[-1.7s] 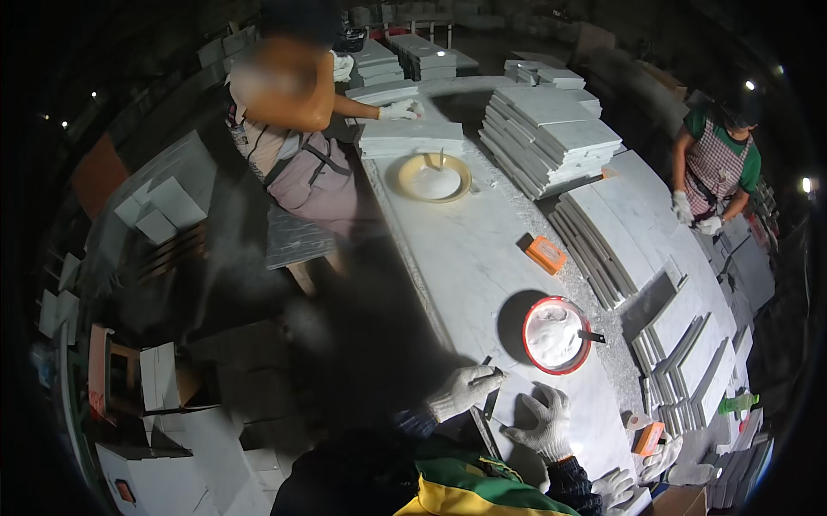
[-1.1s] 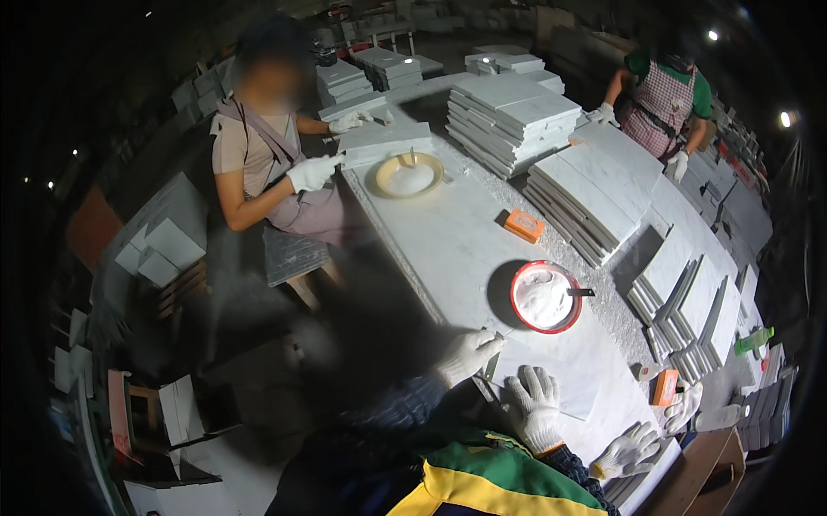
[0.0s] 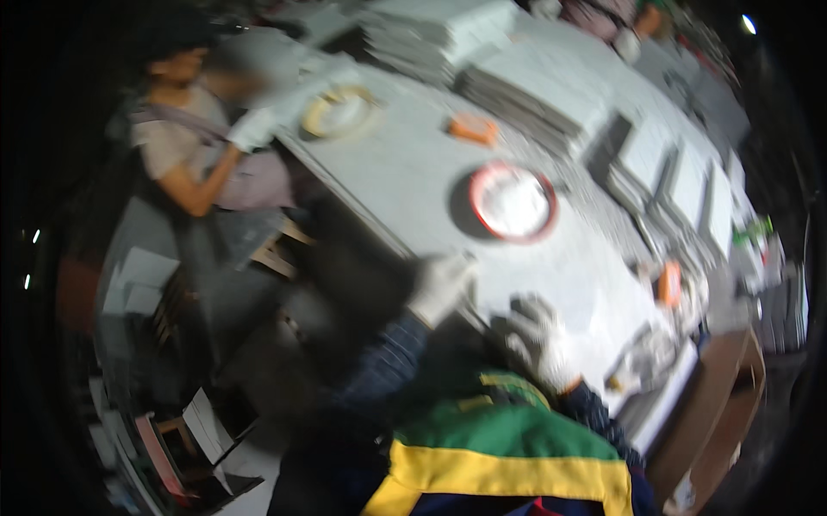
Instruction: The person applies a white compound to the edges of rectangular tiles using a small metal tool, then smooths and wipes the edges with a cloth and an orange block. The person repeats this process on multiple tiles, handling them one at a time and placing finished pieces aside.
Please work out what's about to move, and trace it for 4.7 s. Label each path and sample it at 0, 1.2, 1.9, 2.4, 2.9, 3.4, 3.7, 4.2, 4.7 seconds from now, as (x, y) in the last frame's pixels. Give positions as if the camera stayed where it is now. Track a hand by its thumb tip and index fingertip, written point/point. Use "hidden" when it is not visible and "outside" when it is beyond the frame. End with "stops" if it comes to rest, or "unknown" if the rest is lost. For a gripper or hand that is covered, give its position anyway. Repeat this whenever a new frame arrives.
white marble tile: (532, 299) (529, 292) (522, 294) (520, 286) (525, 292) (526, 295) (527, 295) (520, 300) (532, 296)
flat metal scraper blade: (470, 292) (449, 288) (439, 291) (434, 269) (467, 286) (464, 283) (462, 282) (438, 273) (510, 330)
left hand: (473, 267)/(470, 269) (454, 259)/(454, 271) (447, 258)/(455, 262) (435, 251)/(459, 252) (478, 254)/(489, 265) (470, 254)/(484, 255) (472, 254)/(483, 257) (442, 241)/(454, 241) (516, 302)/(520, 308)
right hand: (510, 344)/(505, 320) (500, 325)/(497, 315) (504, 350)/(490, 320) (464, 311)/(463, 275) (552, 311)/(575, 278) (568, 333)/(597, 306) (566, 361)/(588, 336) (580, 372)/(587, 362) (509, 349)/(504, 337)

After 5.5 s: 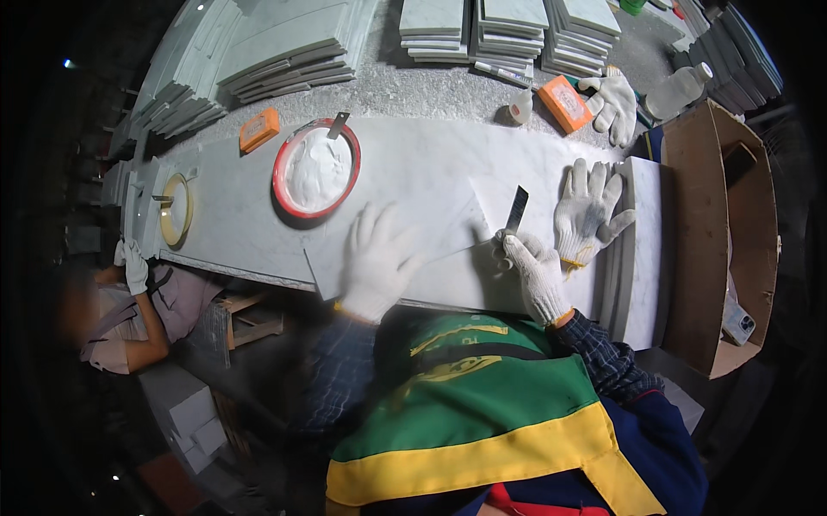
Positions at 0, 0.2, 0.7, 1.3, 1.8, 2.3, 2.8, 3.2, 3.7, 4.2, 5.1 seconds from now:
flat metal scraper blade: (516, 215) (509, 222) (376, 180) (361, 161) (450, 187) (478, 226) (468, 227) (470, 226) (457, 222) (453, 226) (451, 230)
left hand: (418, 258)/(416, 227) (425, 260)/(418, 226) (435, 268)/(433, 228) (437, 269)/(433, 229) (418, 270)/(413, 233) (375, 248)/(377, 228) (368, 244)/(371, 223) stops
right hand: (508, 240)/(499, 235) (500, 249)/(494, 245) (403, 194)/(394, 173) (381, 166)/(374, 158) (469, 198)/(467, 184) (495, 240)/(496, 226) (486, 243)/(485, 225) (489, 245)/(483, 225) (472, 251)/(467, 228) (472, 257)/(466, 233) (469, 257)/(462, 235)

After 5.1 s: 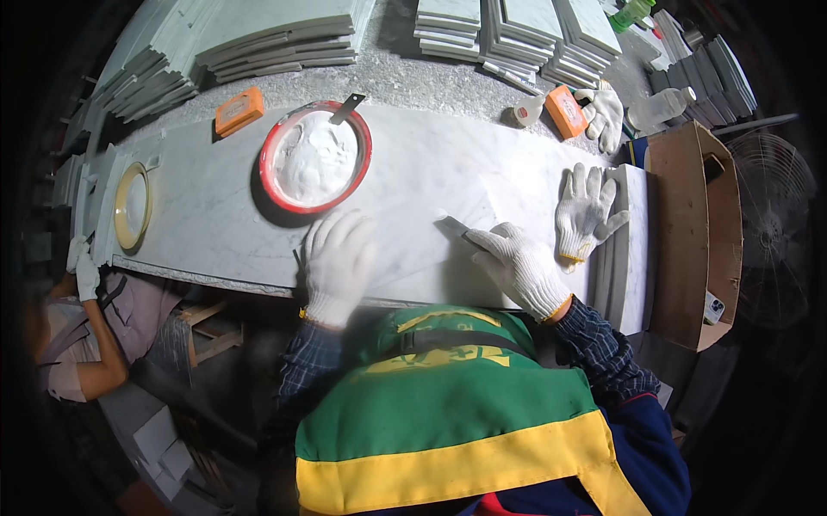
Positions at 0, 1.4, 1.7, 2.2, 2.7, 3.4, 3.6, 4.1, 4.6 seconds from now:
flat metal scraper blade: (460, 228) (539, 210) (540, 209) (521, 198) (505, 194) stops
small translucent glue bottle: (526, 114) (514, 111) (493, 110) (395, 249) (408, 242) (411, 239) (413, 236) stops
left hand: (369, 247)/(368, 222) (529, 128)/(501, 106) (494, 123)/(483, 107) (398, 266)/(391, 236) (413, 254)/(398, 233) stops
right hand: (479, 256)/(470, 233) (536, 242)/(545, 225) (539, 240)/(547, 224) (525, 230)/(533, 210) (512, 225)/(518, 207) stops

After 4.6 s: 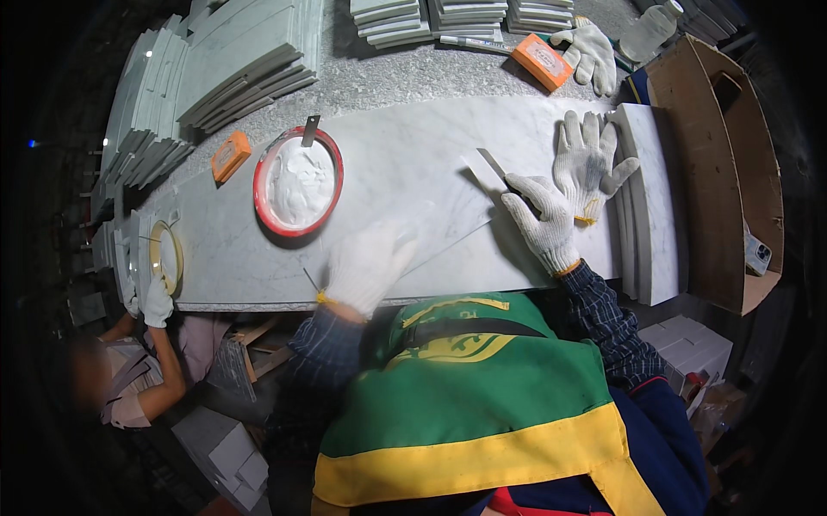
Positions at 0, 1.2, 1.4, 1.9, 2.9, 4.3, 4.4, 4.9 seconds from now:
small translucent glue bottle: (406, 232) (410, 227) (392, 217) (438, 59) (466, 53) stops
left hand: (417, 247)/(396, 235) (417, 247)/(398, 231) (411, 219)/(392, 191) (448, 73)/(440, 61) (437, 216)/(414, 162) (426, 236)/(421, 187) (424, 232)/(413, 182) (433, 232)/(419, 185)

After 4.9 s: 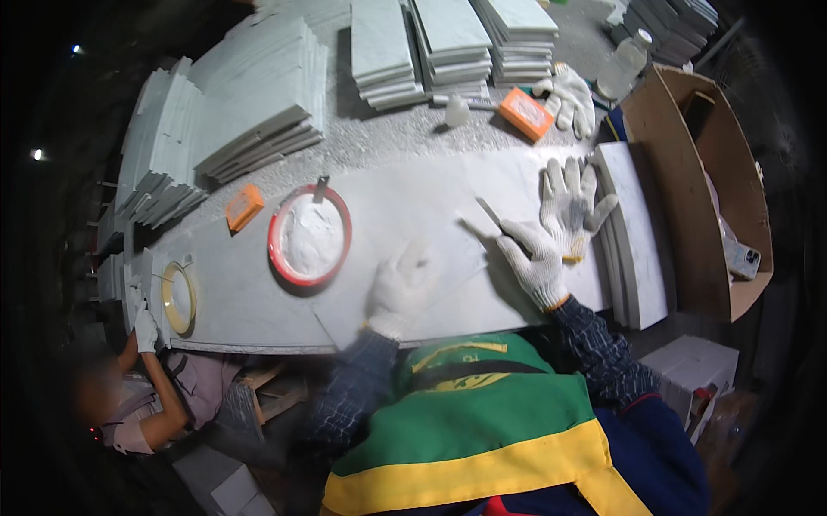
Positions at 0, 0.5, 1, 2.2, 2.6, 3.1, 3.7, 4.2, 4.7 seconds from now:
white marble tile: (403, 271) (405, 277) (406, 267) (415, 280) (420, 278) stops
flat metal scraper blade: (490, 213) (494, 214) (495, 214) (478, 257) (462, 256) (455, 256) (448, 254) stops
left hand: (434, 280)/(420, 237) (459, 281)/(460, 240) (428, 265)/(414, 229) (370, 305)/(359, 277) (405, 278)/(392, 247) stops
right hand: (504, 245)/(506, 227) (505, 243)/(507, 225) (507, 244)/(508, 226) (488, 283)/(487, 248) (473, 273)/(466, 244) (466, 277)/(465, 249) (463, 272)/(450, 247) (462, 271)/(450, 247) (460, 263)/(444, 241)

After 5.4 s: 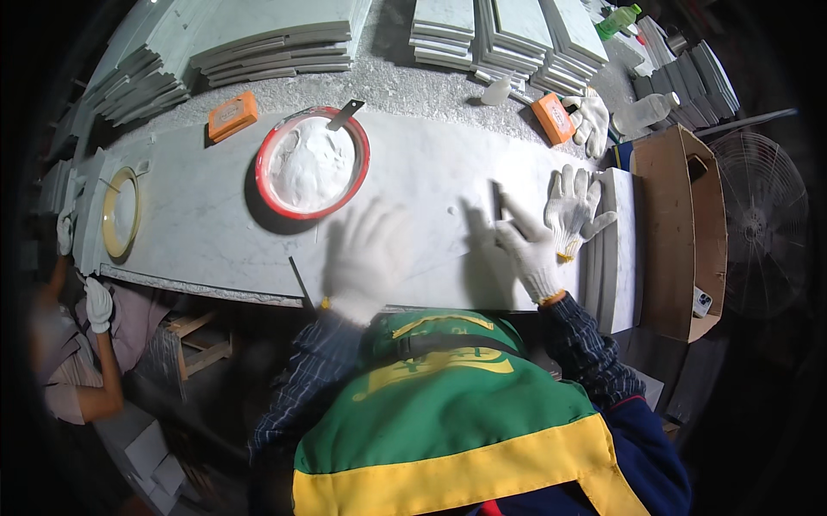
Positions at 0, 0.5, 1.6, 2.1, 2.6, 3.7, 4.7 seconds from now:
flat metal scraper blade: (496, 203) (499, 231) (327, 282) (318, 291) (326, 283) (330, 277) (292, 283)
loose white knit glove with yellow cuff: (574, 210) (574, 210) (574, 210) (574, 210) (557, 203) (423, 206) (581, 204)
left hand: (405, 245)/(403, 209) (352, 282)/(323, 238) (313, 268)/(328, 261) (297, 269)/(315, 265) (310, 265)/(331, 270) (319, 266)/(339, 272) (264, 271)/(291, 260)
right hand: (495, 224)/(501, 198) (501, 253)/(507, 224) (451, 236)/(439, 204) (545, 237)/(557, 215) (568, 220)/(576, 211) (439, 245)/(448, 244) (413, 252)/(418, 196)

